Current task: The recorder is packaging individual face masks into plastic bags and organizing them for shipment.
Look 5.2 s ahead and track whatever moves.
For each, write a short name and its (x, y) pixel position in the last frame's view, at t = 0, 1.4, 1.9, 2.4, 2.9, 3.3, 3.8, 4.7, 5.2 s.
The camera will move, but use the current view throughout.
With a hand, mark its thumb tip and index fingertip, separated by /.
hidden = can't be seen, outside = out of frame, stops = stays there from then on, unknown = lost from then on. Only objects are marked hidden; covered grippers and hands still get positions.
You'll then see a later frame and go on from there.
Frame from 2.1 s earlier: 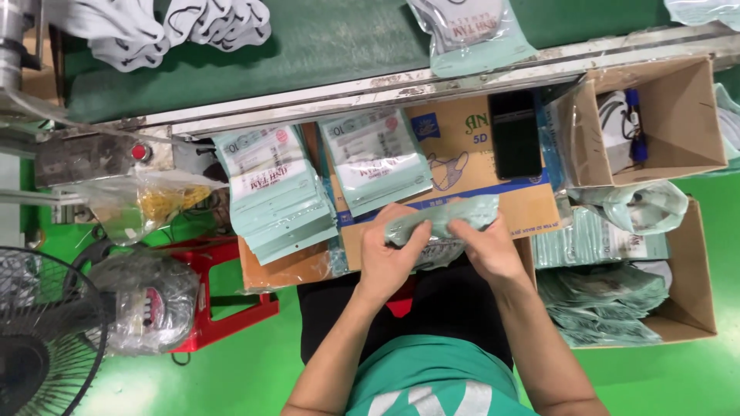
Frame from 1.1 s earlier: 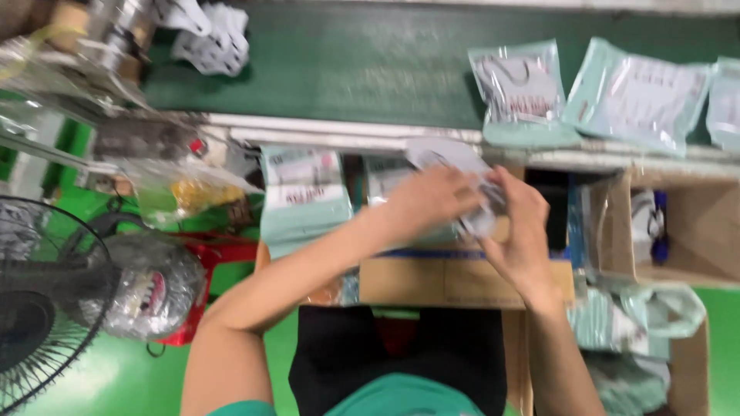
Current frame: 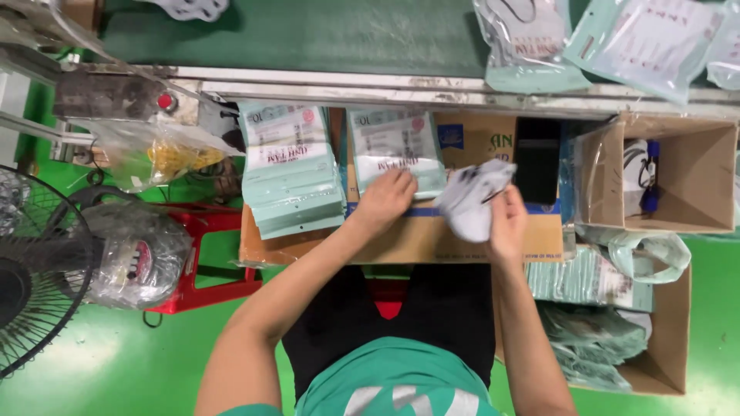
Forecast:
stack of white face masks: (474, 199) (436, 216) (432, 170) hidden hidden hidden hidden hidden hidden
mint-green printed plastic mask bag: (395, 150) (412, 167) (430, 167) (453, 223) (460, 246) (454, 237) (462, 212) (729, 60) (729, 60)
stack of white face masks: hidden (274, 1) (274, 1) (274, 1) (274, 1) (274, 1) (274, 1) (472, 185) (481, 222)
left hand: (404, 195)/(411, 181) (435, 211)/(425, 190) (459, 255)/(458, 258) (438, 223)/(441, 210) (419, 223)/(416, 220) (439, 231)/(439, 225) (446, 214)/(442, 198) (474, 219)/(502, 193) (476, 248)/(455, 172)
right hand: (496, 192)/(489, 180) (457, 200)/(466, 186) (467, 210)/(463, 200) (475, 229)/(480, 214) (510, 217)/(509, 218) (481, 228)/(480, 224) (469, 212)/(472, 201) (475, 200)/(484, 156) (464, 246)/(515, 186)

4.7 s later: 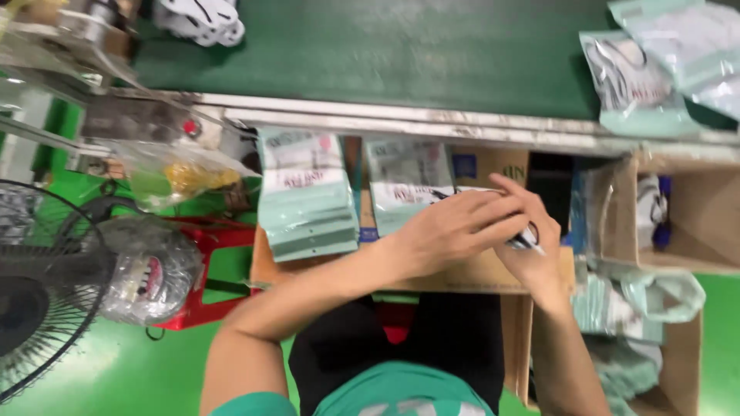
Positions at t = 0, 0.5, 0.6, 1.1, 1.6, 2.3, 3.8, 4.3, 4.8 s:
stack of white face masks: (491, 217) (494, 248) (494, 247) (520, 232) (454, 243) (458, 241) (472, 301) hidden hidden
mint-green printed plastic mask bag: (408, 179) (408, 179) (408, 179) (414, 184) (426, 198) (435, 206) (478, 291) (488, 267) outside
left hand: (488, 245)/(519, 222) (487, 270)/(468, 195) (484, 279)/(477, 208) (423, 222)/(426, 210) (427, 230)/(434, 220) (443, 241)/(438, 221) (439, 258)/(435, 258) (449, 262)/(445, 243) (456, 272)/(454, 242)
right hand: (489, 226)/(500, 183) (474, 269)/(526, 209) (466, 268)/(528, 210) (536, 233)/(529, 219) (465, 231)/(460, 222) (476, 229)/(493, 211) (523, 248)/(523, 250) (503, 243)/(511, 244) (647, 88)/(651, 44)

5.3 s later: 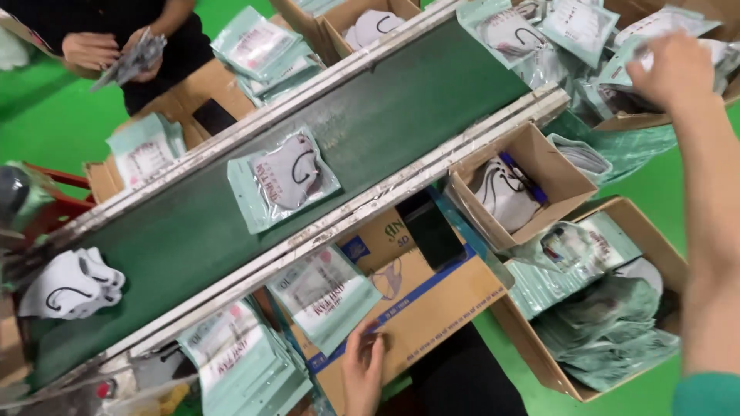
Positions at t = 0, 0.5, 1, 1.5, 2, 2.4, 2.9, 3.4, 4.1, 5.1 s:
stack of white face masks: (72, 285) (72, 285) (100, 320) (162, 217) (341, 293) (360, 306) (407, 285) (371, 304) (387, 282) (416, 281)
single white face mask: hidden hidden hidden hidden hidden (338, 274) (375, 260) hidden hidden hidden
mint-green printed plastic mask bag: (324, 297) (324, 297) (324, 297) (324, 297) (324, 297) (324, 297) (324, 297) (324, 297) (310, 282) (309, 283)
left hand: (381, 339)/(373, 321) (406, 345)/(401, 325) (168, 323)/(135, 299) (179, 211)/(174, 206) (341, 338)/(279, 295) (379, 324)/(354, 292) (362, 262)/(352, 254) (398, 340)/(344, 283) (333, 328)/(324, 312) (322, 325)/(321, 312)
right hand: (628, 81)/(635, 72) (615, 114)/(615, 108) (425, 305)/(412, 299) unknown

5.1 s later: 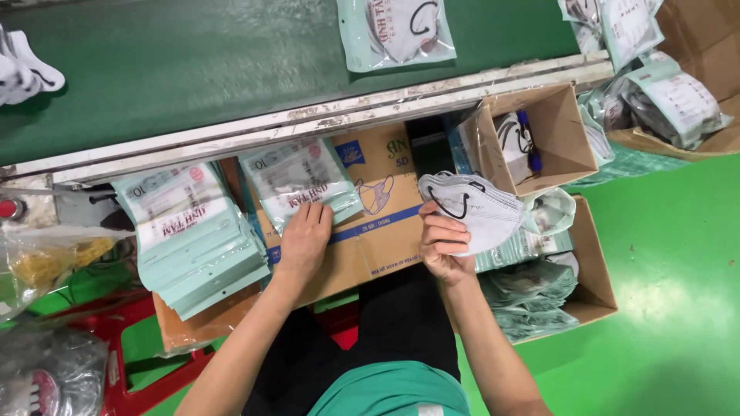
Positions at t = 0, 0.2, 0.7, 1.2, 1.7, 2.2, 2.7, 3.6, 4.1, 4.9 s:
stack of white face masks: (474, 211) (468, 213) (367, 242) (361, 236) (331, 215) (348, 242) (369, 276) hidden hidden hidden
mint-green printed plastic mask bag: (301, 183) (301, 186) (300, 206) (331, 196) (304, 205) (354, 242) (360, 266) (329, 238) (329, 223) (498, 53)
stack of white face masks: hidden hidden outside outside outside outside outside outside outside (80, 47)
left hand: (319, 228)/(324, 214) (319, 229)/(324, 216) (334, 237)/(334, 226) (320, 243)/(301, 226) (343, 233)/(334, 219) (354, 253)/(338, 221) (321, 249)/(316, 254) (329, 239)/(322, 231) (341, 232)/(338, 228) (157, 69)/(137, 36)
right hand: (450, 210)/(439, 204) (446, 213)/(434, 206) (374, 225)/(374, 211) (382, 223)/(385, 209) (379, 229)/(369, 222) (383, 242)/(380, 224) (405, 210)/(403, 209) (377, 225)/(372, 220) (358, 229)/(360, 224) (438, 145)/(432, 137)

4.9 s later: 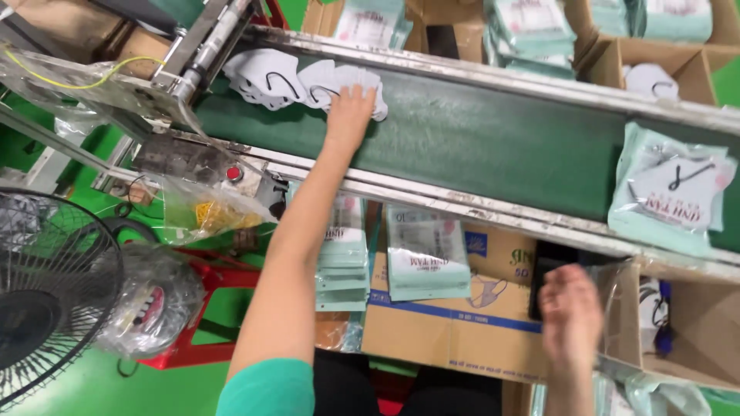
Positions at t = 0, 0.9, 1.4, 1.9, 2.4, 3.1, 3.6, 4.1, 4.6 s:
stack of white face masks: (343, 89) (512, 333) (526, 316) (480, 327) (495, 334) (468, 302) hidden hidden hidden
mint-green printed plastic mask bag: (425, 252) (425, 252) (440, 253) (448, 269) (474, 287) (459, 289) (483, 336) (450, 331) (505, 328)
left hand: (368, 115)/(370, 91) (490, 348)/(485, 277) (440, 294)/(447, 285) (458, 306)/(462, 297) (457, 314)/(438, 281) (495, 395)/(497, 385) (450, 326)/(451, 313) (449, 346)/(446, 334) (466, 353)/(460, 329)
right hand: (579, 276)/(574, 266) (486, 343)/(538, 298) (537, 315)/(532, 301) (488, 316)/(489, 306) (503, 321)/(510, 312) (501, 325)/(498, 314) (526, 332)/(536, 314) unknown

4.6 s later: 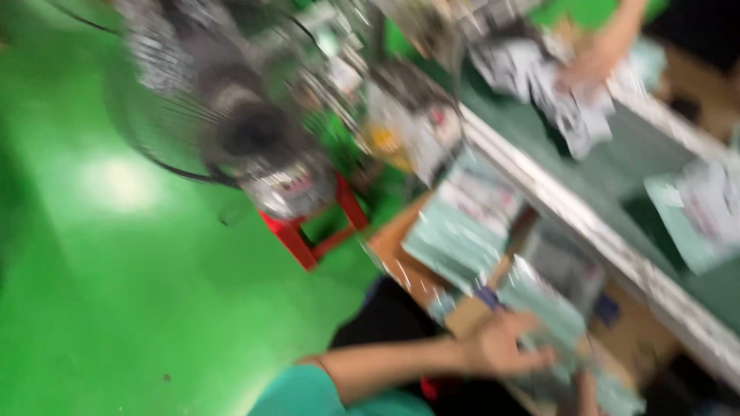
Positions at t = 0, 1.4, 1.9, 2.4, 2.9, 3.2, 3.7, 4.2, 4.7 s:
mint-green printed plastic mask bag: (578, 367) (721, 300) stops
stack of empty mint-green bags: hidden (378, 248) (372, 231) (439, 181) (451, 178) (449, 184) (453, 178) (456, 183) (456, 183)
stack of white face masks: hidden hidden hidden hidden (555, 84) (555, 84) (555, 84) (551, 61) (584, 304)
left hand: (553, 357)/(555, 336) (348, 231)/(361, 222) (338, 210)/(350, 192) (412, 172)/(418, 160) (415, 170)/(418, 156) (431, 163)/(427, 141) (421, 162)/(425, 149) (546, 91)/(571, 71) (576, 306)/(597, 305)
right hand: (588, 377)/(596, 368) (453, 37)/(452, 42) (422, 98)/(421, 84) (494, 228)/(495, 217) (460, 221)/(482, 214) (477, 201)/(493, 202) (473, 199)/(491, 194) (477, 276)/(489, 258) (561, 307)/(592, 292)

